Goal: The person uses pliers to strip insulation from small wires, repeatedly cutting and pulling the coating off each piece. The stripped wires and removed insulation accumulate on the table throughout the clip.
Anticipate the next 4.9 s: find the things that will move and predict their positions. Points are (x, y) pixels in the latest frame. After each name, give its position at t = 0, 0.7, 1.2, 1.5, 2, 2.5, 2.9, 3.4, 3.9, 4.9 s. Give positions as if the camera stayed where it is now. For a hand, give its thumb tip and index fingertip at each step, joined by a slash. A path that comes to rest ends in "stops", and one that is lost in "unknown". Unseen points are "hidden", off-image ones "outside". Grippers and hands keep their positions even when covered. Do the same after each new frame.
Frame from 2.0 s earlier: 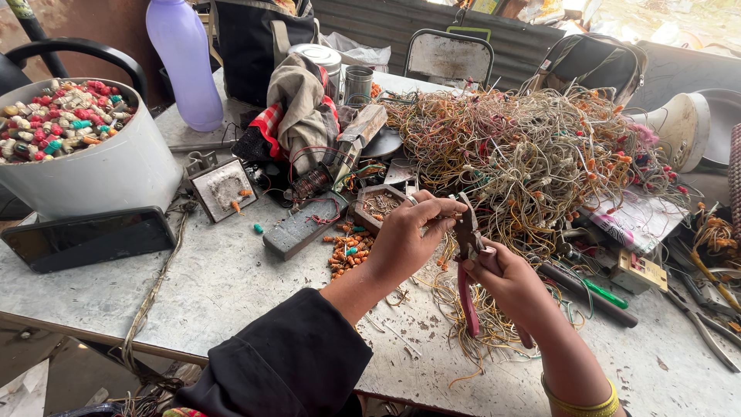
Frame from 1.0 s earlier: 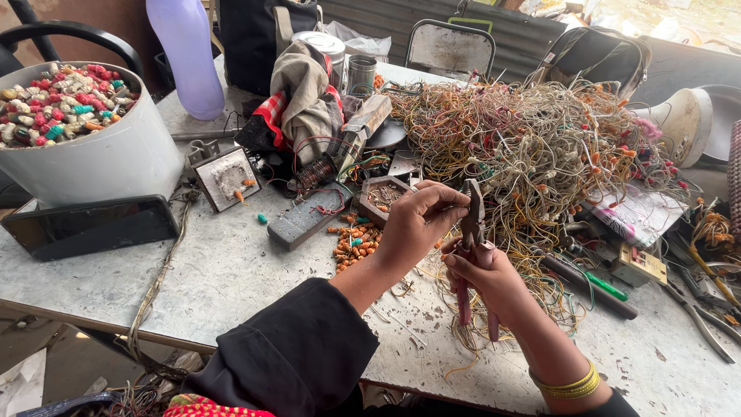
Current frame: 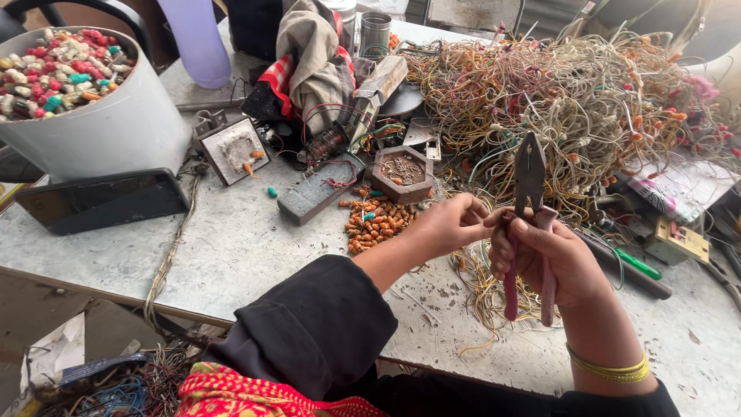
red-handled pliers: (529, 212) (494, 219) (480, 221) (485, 220) (487, 222) (500, 219) (510, 222) (489, 233) (543, 206) (547, 207)
short cream wire piece: hidden (432, 140) (499, 163) (491, 174) (491, 170) (497, 185) (451, 165) hidden hidden hidden
left hand: (495, 230)/(481, 217) (420, 146)/(427, 132) (477, 172)/(481, 163) (484, 186)/(494, 175) (487, 191)/(493, 182) (490, 190)/(495, 179) (449, 154)/(451, 150) (465, 174)/(471, 178) (412, 185)/(400, 178) (471, 238)/(463, 231)
right hand: (522, 224)/(494, 222) (492, 226)/(466, 212) (477, 240)/(456, 222) (477, 240)/(457, 221) (485, 236)/(463, 219) (482, 231)/(468, 224) (504, 226)/(475, 225) (494, 239)/(464, 239) (544, 203)/(509, 189) (543, 204)/(514, 191)

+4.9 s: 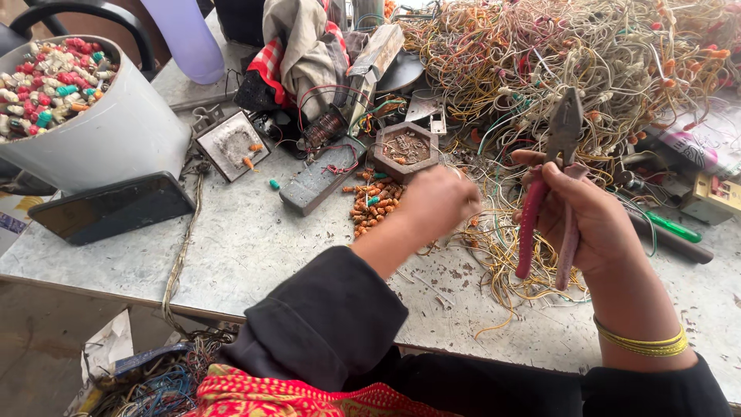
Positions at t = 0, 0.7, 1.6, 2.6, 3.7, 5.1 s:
red-handled pliers: (558, 169) (490, 196) (489, 195) (503, 189) (654, 137) (510, 171)
looped yellow wire piece: hidden (470, 115) (482, 147) (491, 144) hidden hidden
left hand: (480, 209)/(472, 203) (452, 137)/(451, 129) (479, 158)/(486, 144) (488, 152)/(489, 138) (460, 189)/(453, 188) (511, 95)/(510, 85)
right hand: (552, 167)/(521, 155) (483, 208)/(460, 194) (485, 204)/(467, 203) (484, 199)/(469, 188) (667, 134)/(621, 112) (505, 180)/(489, 165)

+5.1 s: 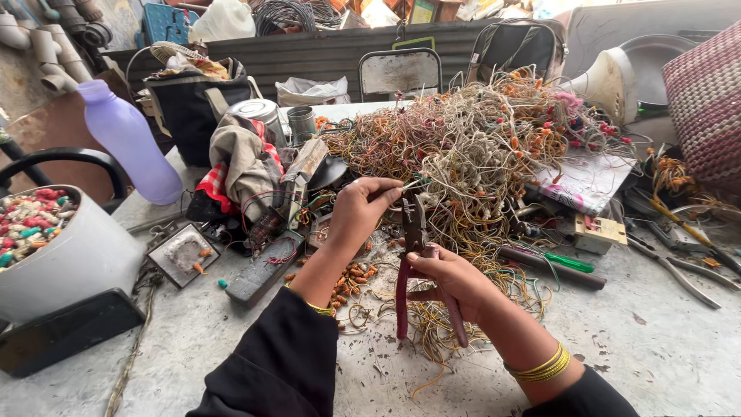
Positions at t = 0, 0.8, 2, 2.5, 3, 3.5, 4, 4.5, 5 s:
red-handled pliers: (417, 248) (429, 247) (428, 251) (420, 244) (427, 240) (423, 248) (403, 258) stops
short white wire piece: (411, 185) (421, 205) (420, 213) (415, 202) (421, 203) (415, 208) (381, 185) (404, 203) (382, 204)
left hand: (399, 191)/(399, 184) (416, 213)/(418, 211) (417, 215)/(418, 213) (411, 207)/(413, 201) (415, 207)/(417, 202) (409, 208)/(408, 200) (375, 184)/(373, 170) (398, 203)/(402, 192) (378, 201)/(381, 191)
right hand: (412, 256)/(402, 245) (425, 250)/(418, 247) (416, 257)/(409, 252) (418, 249)/(398, 250) (415, 248)/(408, 261) (418, 254)/(410, 247) (404, 272)/(391, 264) (407, 267)/(396, 260) (406, 276)/(395, 267)

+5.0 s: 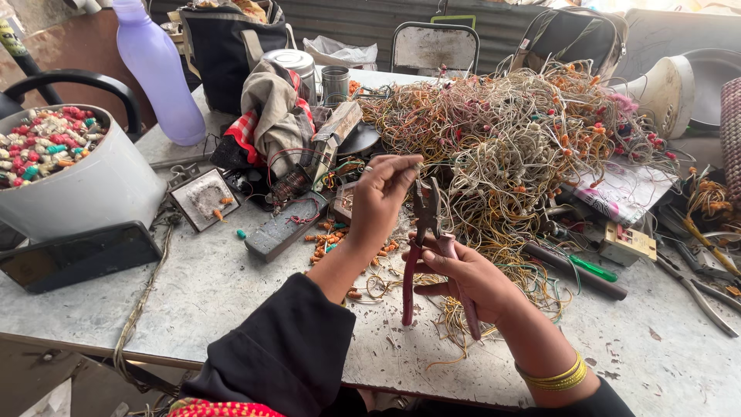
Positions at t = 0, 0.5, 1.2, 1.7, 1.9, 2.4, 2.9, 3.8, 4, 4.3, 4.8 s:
red-handled pliers: (428, 236) (440, 232) (445, 234) (435, 242) (437, 248) (451, 235) (547, 204) (491, 228) (488, 220) (487, 226) (485, 226)
short white wire piece: (419, 174) (440, 196) (436, 200) (404, 201) hidden hidden hidden hidden hidden hidden hidden
left hand: (416, 170)/(421, 160) (434, 202)/(437, 192) (434, 204)/(432, 193) (396, 205)/(397, 199) (376, 212)/(373, 205) (463, 258)/(479, 233) (421, 239)/(422, 218) (443, 270)/(446, 267) (447, 251)/(441, 231) (443, 233)/(443, 219) (439, 227)/(443, 216)
right hand: (429, 252)/(416, 242) (437, 244)/(422, 234) (433, 246)/(430, 245) (431, 253)/(409, 241) (434, 257)/(417, 242) (464, 239)/(430, 212) (566, 203)/(543, 187) (479, 241)/(472, 225) (478, 234)/(469, 216) (479, 235)/(461, 210) (473, 233)/(461, 208)

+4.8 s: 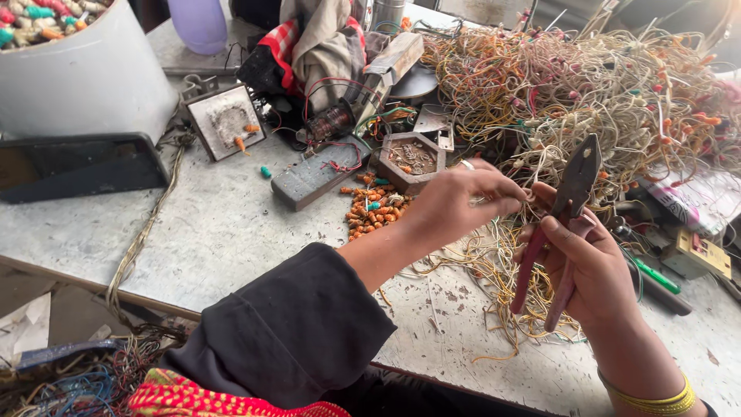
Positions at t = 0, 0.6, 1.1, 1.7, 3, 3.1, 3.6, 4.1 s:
red-handled pliers: (566, 215) (516, 238) (515, 244) (526, 240) (500, 221) (506, 222) (514, 223) (505, 217)
curled white wire with small socket: (527, 196) (500, 149) (528, 184) (536, 195) (504, 167) (509, 172) (514, 185) (502, 175)
left hand: (521, 207)/(526, 196) (480, 154)/(486, 143) (518, 195)/(519, 182) (523, 206)/(524, 194) (494, 176)/(498, 168) (501, 182)/(501, 170) (507, 197)/(506, 180) (494, 183)/(492, 168)
right hand: (553, 221)/(537, 190) (516, 248)/(492, 219) (517, 255)/(495, 226) (523, 259)/(509, 231) (496, 245)/(468, 232) (496, 245)/(475, 235) (488, 240)/(487, 256) (485, 248)/(490, 226)

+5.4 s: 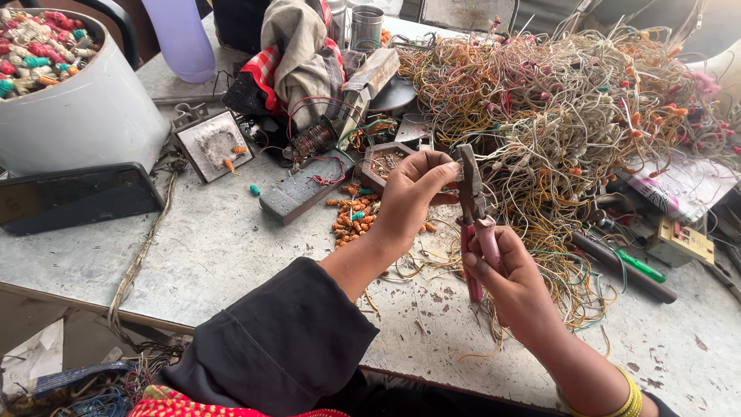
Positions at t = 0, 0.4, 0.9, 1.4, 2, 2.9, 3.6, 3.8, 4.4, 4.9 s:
red-handled pliers: (475, 215) (476, 214) (483, 213) (484, 215) (495, 223) (493, 217) (487, 220) (489, 218) (490, 222) (492, 224)
curled white wire with small socket: (460, 169) (459, 161) (473, 169) (473, 168) (484, 175) (480, 175) (477, 173) (480, 173) (482, 176) (486, 180)
left hand: (448, 166)/(453, 166) (448, 160)/(450, 161) (461, 170)/(464, 168) (461, 170)/(466, 166) (477, 180)/(481, 168) (475, 184)/(472, 176) (470, 184)/(472, 171) (471, 187)/(473, 173) (473, 188)/(475, 177) (477, 192)/(481, 181)
right hand: (469, 257)/(470, 242) (469, 255)/(470, 243) (477, 247)/(471, 228) (474, 246)/(471, 232) (475, 243)/(467, 238) (478, 241)/(490, 226) (474, 248)/(481, 233) (477, 249)/(484, 235) (479, 251)/(489, 233) (472, 243)/(460, 240)

